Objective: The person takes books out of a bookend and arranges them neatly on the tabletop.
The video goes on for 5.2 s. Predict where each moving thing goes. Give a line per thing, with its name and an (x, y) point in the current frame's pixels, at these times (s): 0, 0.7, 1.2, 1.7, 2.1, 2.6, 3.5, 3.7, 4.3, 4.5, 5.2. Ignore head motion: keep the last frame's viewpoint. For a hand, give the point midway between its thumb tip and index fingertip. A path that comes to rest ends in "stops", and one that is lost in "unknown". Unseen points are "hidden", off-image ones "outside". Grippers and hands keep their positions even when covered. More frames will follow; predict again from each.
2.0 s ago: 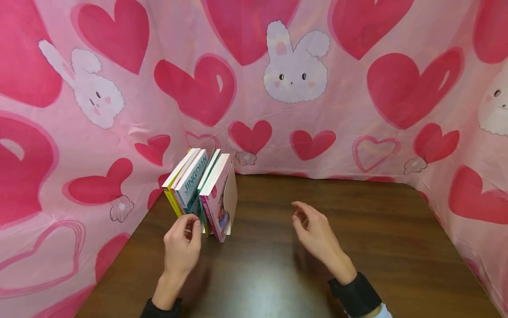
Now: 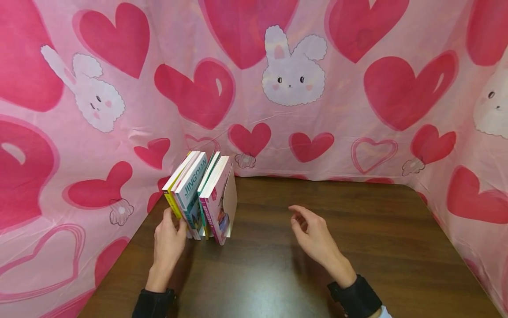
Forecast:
yellow paperback book: (171, 193) (169, 197) (170, 198) (169, 203) (169, 203) (170, 204) (170, 206) (169, 208) stops
left hand: (177, 214) (174, 218) (175, 215) (171, 221) (173, 217) (176, 218) (176, 219) stops

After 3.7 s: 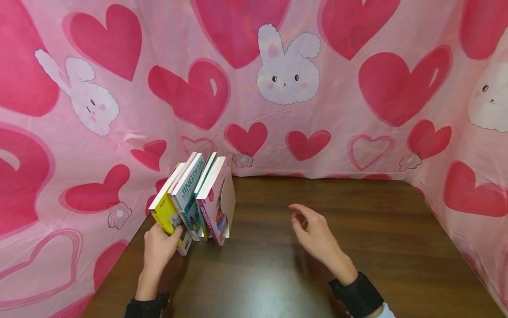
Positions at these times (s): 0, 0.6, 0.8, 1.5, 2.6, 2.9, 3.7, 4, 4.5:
yellow paperback book: (167, 210) (166, 211) (166, 211) (167, 212) (164, 219) (163, 221) (161, 226) (160, 229) (158, 233)
left hand: (172, 225) (175, 223) (175, 224) (174, 224) (167, 234) (166, 237) (162, 245) (160, 248) (157, 253)

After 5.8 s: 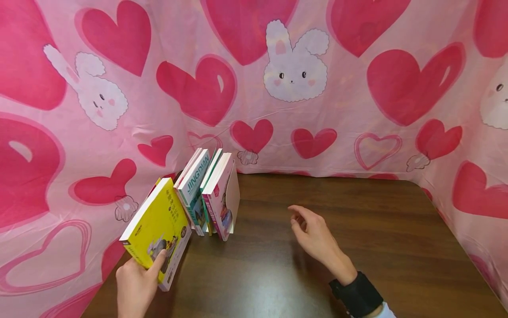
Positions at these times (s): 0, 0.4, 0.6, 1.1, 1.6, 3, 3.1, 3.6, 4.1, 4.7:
yellow paperback book: (159, 234) (156, 236) (157, 236) (154, 236) (152, 237) (180, 238) (182, 237) (190, 239) (195, 242) (214, 238)
left hand: (156, 256) (153, 256) (154, 256) (150, 256) (148, 258) (177, 257) (179, 256) (185, 257) (188, 260) (210, 251)

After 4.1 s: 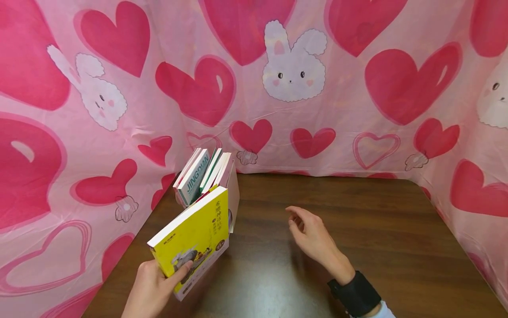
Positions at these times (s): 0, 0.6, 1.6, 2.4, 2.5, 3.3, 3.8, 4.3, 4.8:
yellow paperback book: (194, 242) (214, 237) (244, 226) (254, 220) (255, 220) (261, 220) (264, 219) (272, 218) (281, 216)
left hand: (188, 259) (210, 251) (237, 235) (244, 226) (244, 225) (246, 216) (245, 221) (252, 215) (258, 209)
right hand: (288, 219) (287, 220) (271, 220) (276, 214) (276, 215) (282, 212) (285, 213) (292, 212) (298, 215)

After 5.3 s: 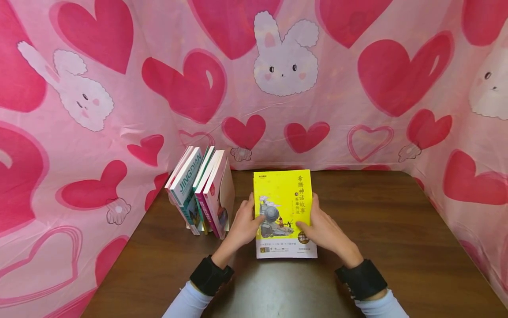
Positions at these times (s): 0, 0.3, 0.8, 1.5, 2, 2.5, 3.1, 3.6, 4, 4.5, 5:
yellow paperback book: (284, 213) (289, 213) (293, 215) (294, 220) stops
left hand: (259, 205) (264, 204) (269, 206) (276, 216) (277, 218) (278, 221) (277, 222) stops
right hand: (301, 212) (305, 211) (307, 215) (309, 221) (308, 223) stops

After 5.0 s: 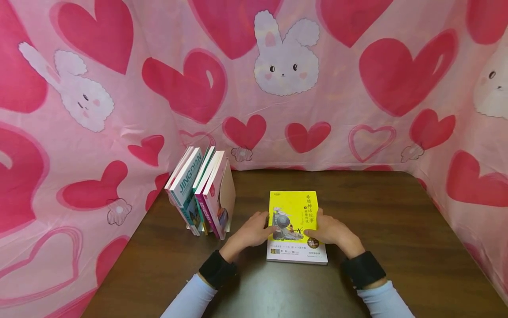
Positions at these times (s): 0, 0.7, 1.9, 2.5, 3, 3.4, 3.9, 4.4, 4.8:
pale pink paperback book: (170, 187) (170, 187) (170, 187) (170, 187) (170, 188) (170, 190) (170, 195) stops
left hand: (274, 225) (255, 220) (178, 216) (179, 209) (180, 209) (179, 210) (180, 216) (185, 212) (185, 215)

